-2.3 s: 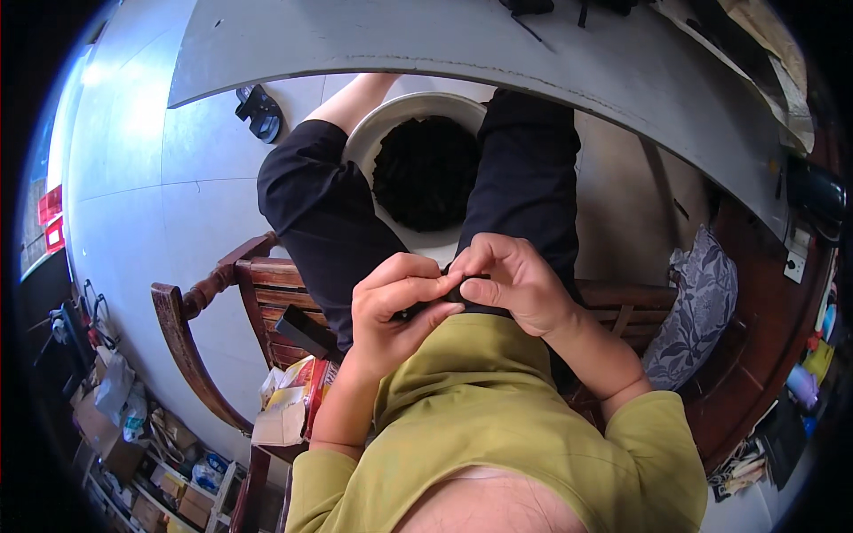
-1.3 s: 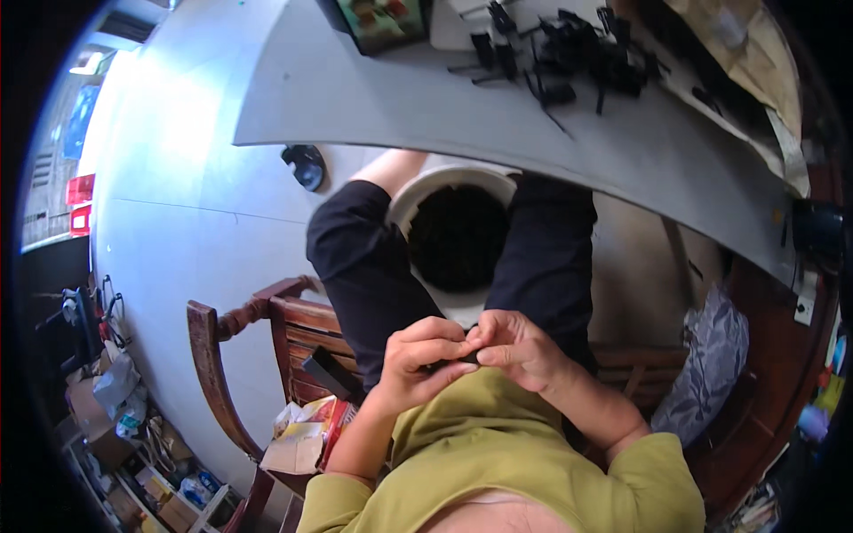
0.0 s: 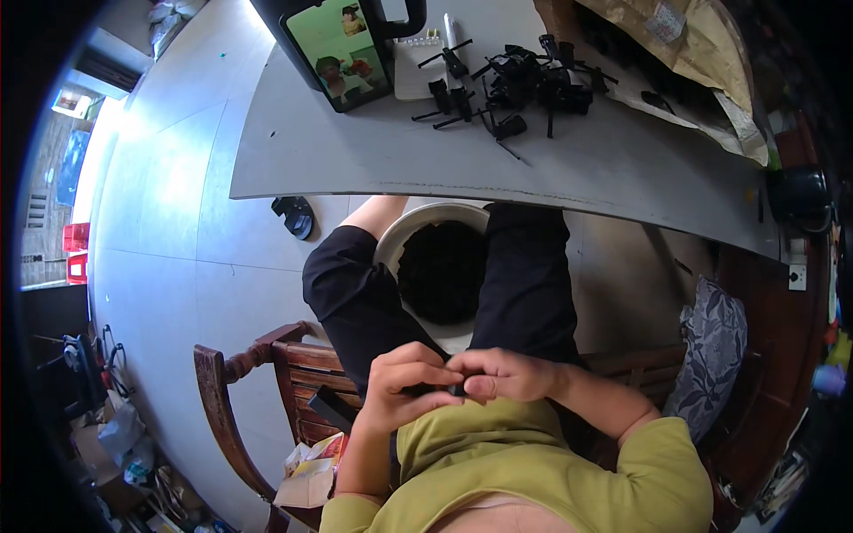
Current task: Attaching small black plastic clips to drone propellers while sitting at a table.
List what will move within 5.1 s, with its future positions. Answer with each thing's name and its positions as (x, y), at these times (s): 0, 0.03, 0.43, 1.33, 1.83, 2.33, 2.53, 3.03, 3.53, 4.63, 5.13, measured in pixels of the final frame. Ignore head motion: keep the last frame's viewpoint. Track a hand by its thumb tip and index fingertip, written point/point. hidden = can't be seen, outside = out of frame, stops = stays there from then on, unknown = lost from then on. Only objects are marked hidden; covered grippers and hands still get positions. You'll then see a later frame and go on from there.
small dark trimming knife: (416, 390) (422, 393) (417, 355) (411, 313) (412, 336) (412, 358) (405, 338) (407, 357) (416, 351) hidden (406, 345)
black plastic clip: (509, 127) (509, 127) (509, 127) (460, 301) (458, 325) (457, 350) (456, 346) (455, 336) (457, 317) hidden hidden
black plastic clip: (440, 96) (440, 96) (440, 96) (440, 96) (440, 96) (440, 96) (440, 96) (440, 96) (440, 96) (430, 239) (449, 326)
left hand: (463, 396)/(454, 371) (464, 404)/(458, 379) (447, 363)/(440, 344) (442, 311)/(439, 295) (462, 381)/(460, 351) (445, 367)/(427, 341) (445, 342)/(432, 312) (441, 347)/(446, 321) (446, 339)/(444, 311) (430, 295)/(417, 253) (444, 340)/(441, 315)
right hand: (464, 379)/(452, 385) (467, 392)/(454, 398) (464, 312)/(463, 288) (507, 296)/(474, 295) (473, 368)/(450, 353) (452, 364)/(441, 340) (456, 330)/(440, 310) (461, 345)/(459, 315) (459, 315)/(457, 303) (479, 228)/(455, 232) (453, 337)/(449, 314)

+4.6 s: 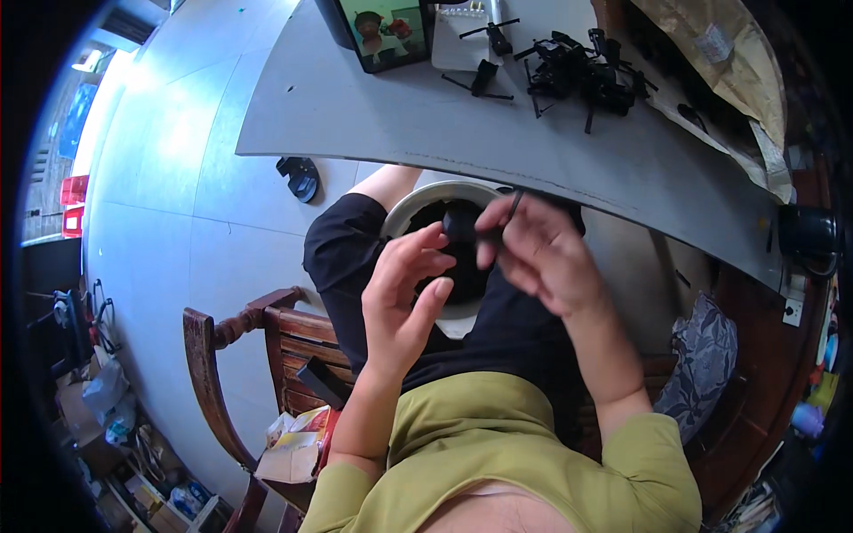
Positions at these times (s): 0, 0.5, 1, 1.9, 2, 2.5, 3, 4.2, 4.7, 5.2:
small dark trimming knife: hidden (420, 333) hidden hidden hidden (407, 330) (390, 299) (409, 334) (418, 368) (411, 350)
black plastic clip: (464, 224) (472, 319) (464, 325) (470, 387) (466, 392) hidden hidden hidden hidden hidden
black plastic clip: (484, 77) (484, 77) (484, 77) (484, 77) (484, 77) (484, 77) (422, 285) (466, 327) (459, 371) hidden
left hand: (449, 281)/(441, 234) (460, 330)/(462, 305) (462, 335)/(456, 316) (462, 400)/(458, 374) (460, 408)/(461, 382) (404, 336)/(401, 314) (408, 285)/(405, 254) (466, 341)/(445, 309) (459, 394)/(442, 363) (452, 374)/(438, 344)
right hand: (513, 218)/(487, 218) (472, 329)/(469, 304) (475, 308)/(484, 301) (472, 386)/(460, 388) (472, 401)/(466, 394) (460, 152)/(471, 129) (450, 293)/(439, 271) (475, 283)/(456, 319) (458, 368)/(438, 364) (448, 353)/(453, 338)

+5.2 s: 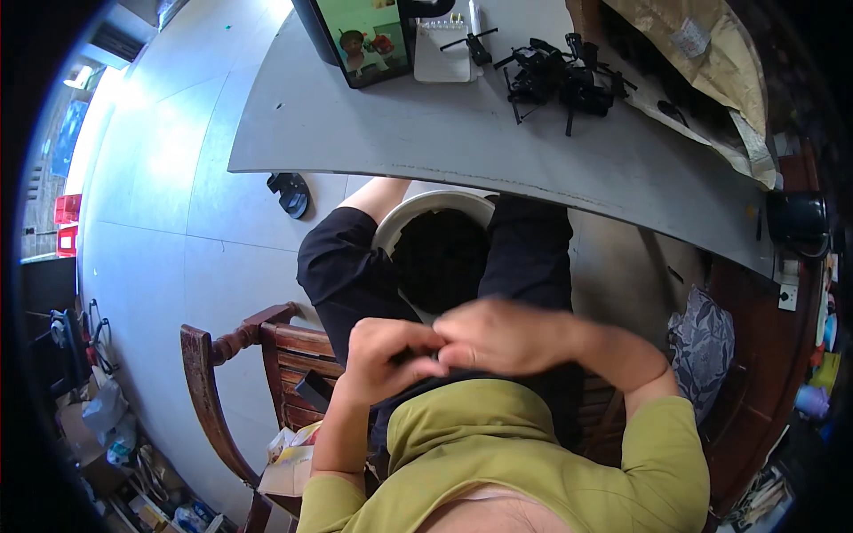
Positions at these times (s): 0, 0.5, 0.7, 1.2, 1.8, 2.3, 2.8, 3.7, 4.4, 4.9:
small dark trimming knife: (407, 356) (402, 328) (401, 317) hidden hidden (417, 342) (414, 342) (410, 341) (418, 334) (413, 334)
black plastic clip: (478, 51) (467, 49) (462, 182) (441, 313) (447, 324) (456, 323) (456, 400) hidden hidden hidden
black plastic clip: hidden hidden hidden hidden hidden hidden hidden (549, 105) (459, 308) (441, 320)
left hand: (448, 377)/(433, 348) (407, 344)/(415, 351) (426, 309)/(412, 301) (427, 311)/(437, 283) (434, 327)/(440, 294) (461, 340)/(443, 311) (455, 413)/(461, 385) (402, 296)/(416, 282) (454, 319)/(460, 284) (445, 332)/(447, 298)
right hand: (443, 356)/(448, 342) (463, 68)/(456, 56) (439, 171)/(442, 161) (447, 318)/(446, 303) (451, 299)/(448, 304) (474, 284)/(454, 306) (461, 407)/(463, 392) (546, 137)/(545, 127) (471, 320)/(461, 295) (454, 315)/(461, 305)

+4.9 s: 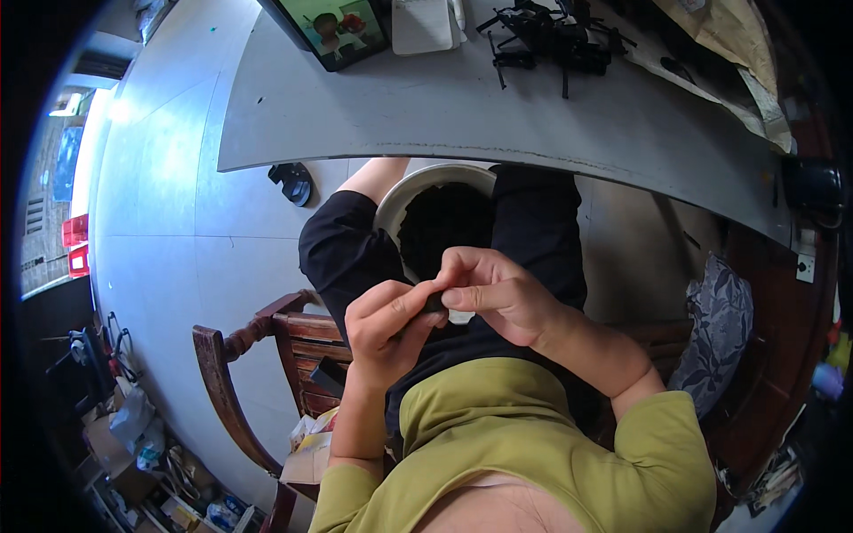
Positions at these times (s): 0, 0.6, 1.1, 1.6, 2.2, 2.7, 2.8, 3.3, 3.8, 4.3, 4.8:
small dark trimming knife: (407, 319) (401, 318) (403, 329) hidden hidden hidden hidden hidden (424, 329) (414, 342) hidden
black plastic clip: (436, 302) (450, 301) (456, 303) hidden hidden hidden hidden hidden hidden hidden hidden
black plastic clip: (514, 60) (514, 60) (514, 60) (514, 60) (514, 60) (514, 60) (514, 60) (514, 60) (514, 60) (524, 92) (69, 305)
left hand: (443, 314)/(441, 279) (441, 312)/(431, 280) (453, 326)/(434, 294) (454, 380)/(457, 361) (450, 350)/(447, 325) (425, 322)/(428, 304) (424, 321)/(428, 302) (433, 327)/(437, 308) (416, 337)/(422, 316) (383, 335)/(419, 326) (376, 316)/(407, 317)
right hand: (449, 296)/(456, 285) (457, 285)/(455, 277) (485, 274)/(454, 294) (467, 372)/(465, 382) (455, 337)/(454, 339) (507, 206)/(513, 181) (505, 188)/(510, 166) (513, 147)/(515, 134) (480, 200)/(478, 194) (506, 98)/(516, 87) (270, 501)/(324, 461)

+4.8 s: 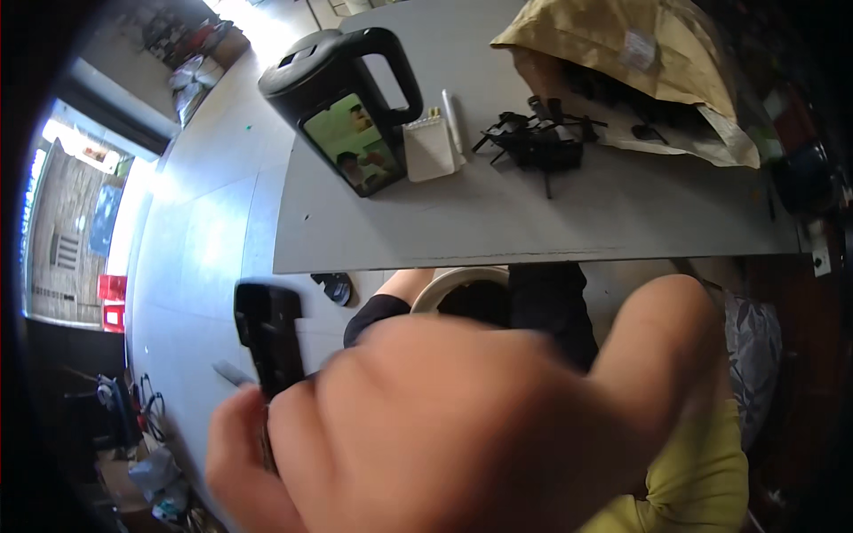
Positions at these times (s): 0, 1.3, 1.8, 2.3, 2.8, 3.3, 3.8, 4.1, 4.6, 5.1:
small dark trimming knife: hidden (405, 380) (347, 377) (309, 374) (154, 418) (450, 361) (445, 373) (447, 385) (456, 398) (461, 398)
black plastic clip: (272, 333) hidden (472, 350) (475, 350) (475, 347) (475, 352) (471, 361) (471, 373) (481, 381) (481, 393)
left hand: (413, 392)/(439, 393) (386, 340)/(397, 356) (449, 368)/(445, 375) (301, 345)/(288, 318) (132, 401)/(127, 392) (463, 366)/(461, 344) (465, 366)/(465, 355) (473, 379)/(472, 367) (485, 388)/(477, 374) (479, 401)/(481, 371)
right hand: (337, 455)/(375, 424) (471, 342)/(473, 350) (476, 333)/(474, 344) (475, 334)/(473, 344) (471, 335)/(471, 346) (502, 322)/(489, 343) (494, 334)/(480, 355) (480, 374)/(479, 365) (491, 371)/(493, 368) (483, 368)/(478, 374)

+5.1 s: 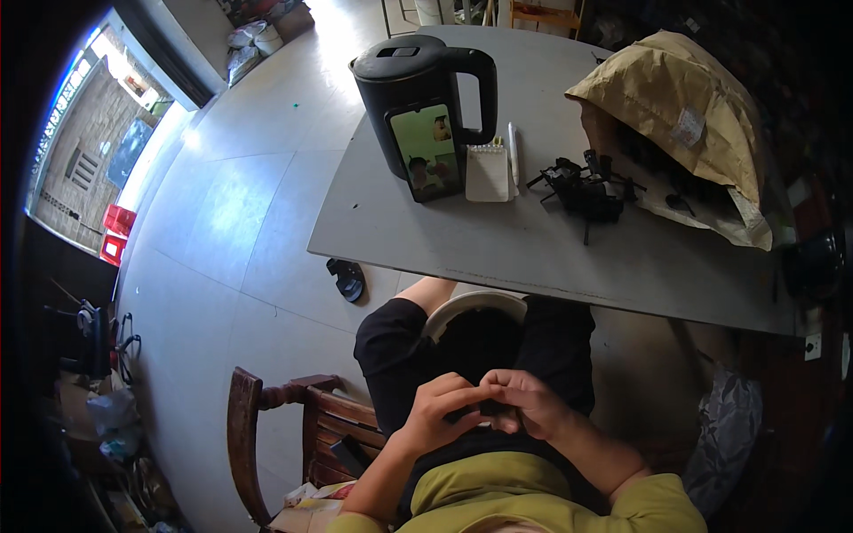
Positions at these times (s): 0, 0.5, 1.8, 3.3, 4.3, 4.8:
black plastic clip: hidden hidden (592, 231) (498, 396) (487, 402) hidden
left hand: (483, 415)/(494, 386) (500, 415)/(491, 397) (463, 405)/(469, 396) (495, 406)/(503, 379) (491, 414)/(485, 394) (481, 462)/(482, 445)
right hand: (495, 384)/(488, 390) (500, 379)/(495, 395) (578, 240)/(597, 224) (505, 399)/(503, 381) (493, 383)/(479, 390) (487, 460)/(476, 459)

